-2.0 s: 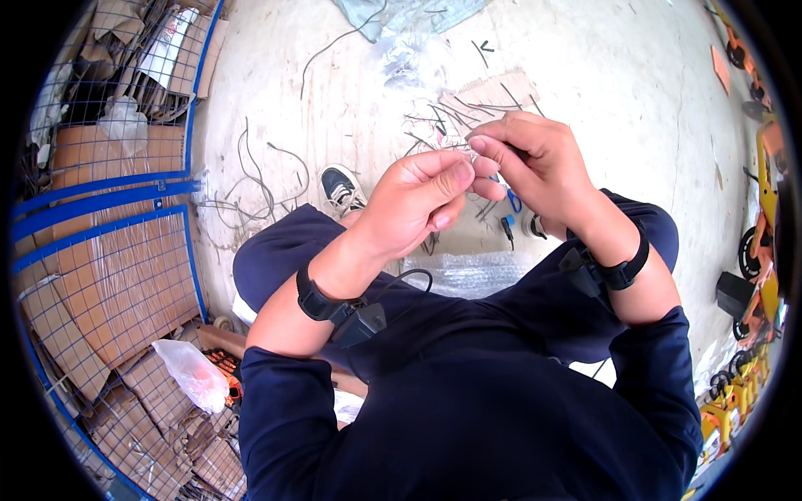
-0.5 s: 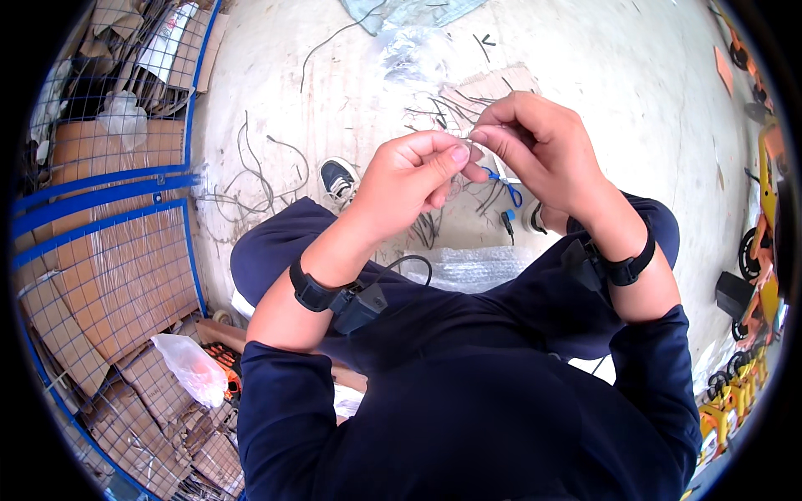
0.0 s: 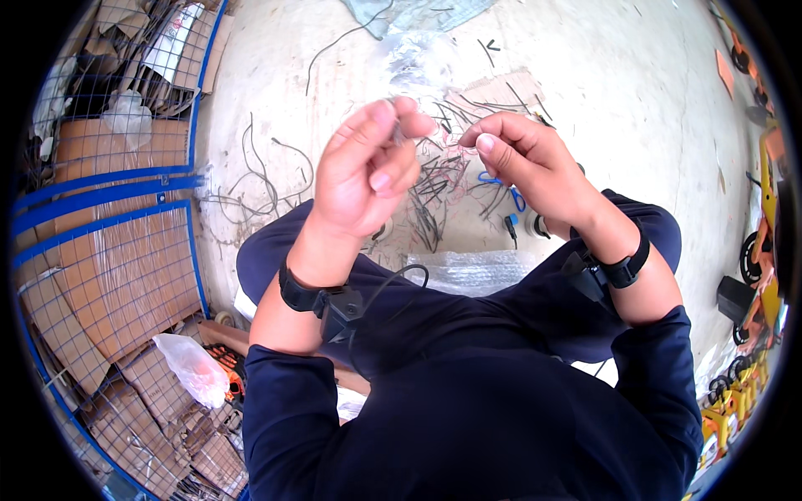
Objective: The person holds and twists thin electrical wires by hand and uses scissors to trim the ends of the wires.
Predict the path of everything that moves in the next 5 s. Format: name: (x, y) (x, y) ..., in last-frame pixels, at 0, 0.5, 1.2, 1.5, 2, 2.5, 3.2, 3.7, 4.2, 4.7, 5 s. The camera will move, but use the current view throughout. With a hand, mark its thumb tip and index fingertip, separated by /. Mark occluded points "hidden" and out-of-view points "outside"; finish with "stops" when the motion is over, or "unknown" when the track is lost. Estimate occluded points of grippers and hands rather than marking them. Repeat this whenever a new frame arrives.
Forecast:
thin silver wire with coiled end: (414, 113) (429, 129) (450, 145) (466, 160) (453, 138) (434, 136) (473, 158) (429, 135) (473, 156) (425, 129) (429, 137)
left hand: (373, 111)/(407, 106) (415, 117)/(428, 112) (447, 145)/(452, 144) (464, 166)/(471, 169) (419, 144)/(456, 150) (430, 127)/(440, 124) (456, 168)/(482, 169) (427, 127)/(439, 121) (462, 161)/(483, 172) (393, 126)/(428, 127) (423, 124)/(435, 122)
right hand: (481, 139)/(469, 149) (449, 211)/(447, 206) (455, 230)/(471, 228) (488, 153)/(486, 154) (482, 137)/(481, 135) (448, 220)/(451, 207) (484, 141)/(488, 136) (462, 203)/(458, 193) (498, 144)/(499, 132) (480, 149)/(479, 147) (465, 207)/(456, 199)

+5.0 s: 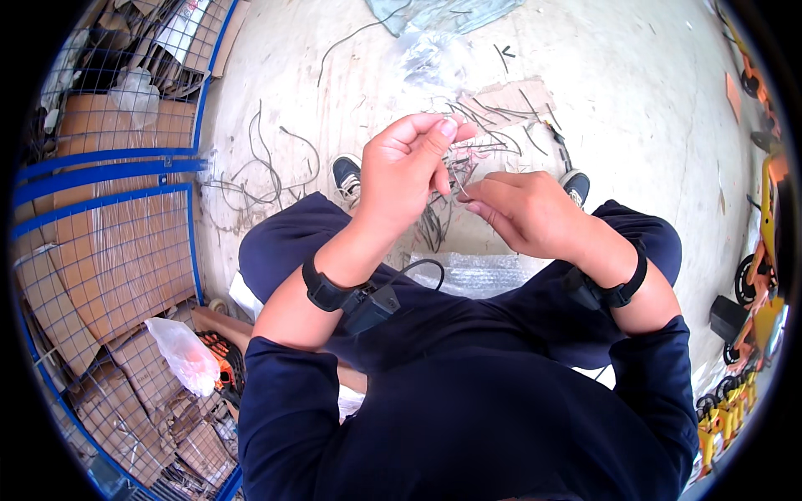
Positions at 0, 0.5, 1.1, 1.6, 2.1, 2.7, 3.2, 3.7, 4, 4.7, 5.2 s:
thin silver wire with coiled end: (451, 135) (492, 154) (432, 114) (487, 144) (477, 143) (473, 138) (476, 142) (458, 129) (480, 143) (489, 154) (487, 156)
left hand: (448, 122)/(458, 121) (485, 161)/(501, 164) (422, 107)/(443, 101) (479, 156)/(487, 153) (461, 146)/(488, 151) (469, 142)/(476, 141) (461, 151)/(487, 153) (458, 136)/(469, 122) (474, 153)/(478, 145) (479, 161)/(494, 162) (468, 164)/(492, 159)
right hand: (481, 208)/(473, 199) (516, 139)/(516, 133) (477, 194)/(470, 185) (505, 154)/(507, 147) (500, 149)/(492, 138) (494, 181)/(492, 172) (505, 143)/(505, 136) (476, 194)/(469, 182) (498, 166)/(502, 155) (522, 143)/(516, 123) (494, 152)/(487, 149)

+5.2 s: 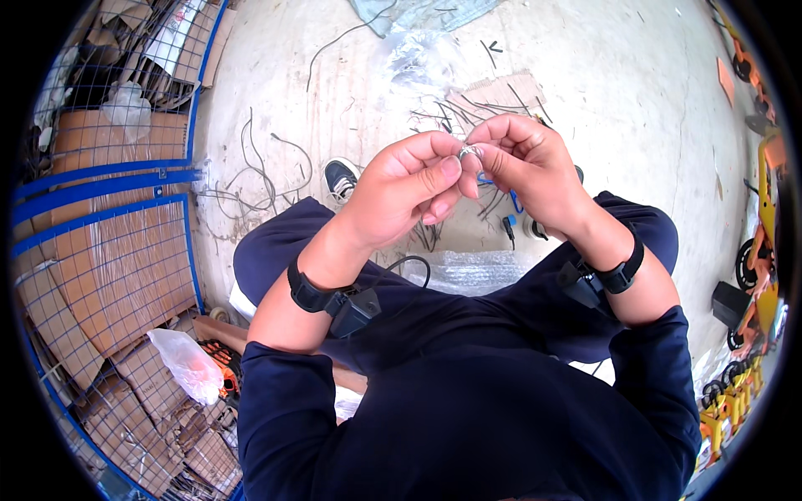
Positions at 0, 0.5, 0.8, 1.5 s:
thin silver wire with coiled end: (469, 154) (455, 143) (462, 143) (464, 143)
left hand: (449, 163)/(473, 156) (436, 149)/(461, 141) (444, 153)/(466, 148) (450, 154)/(465, 144)

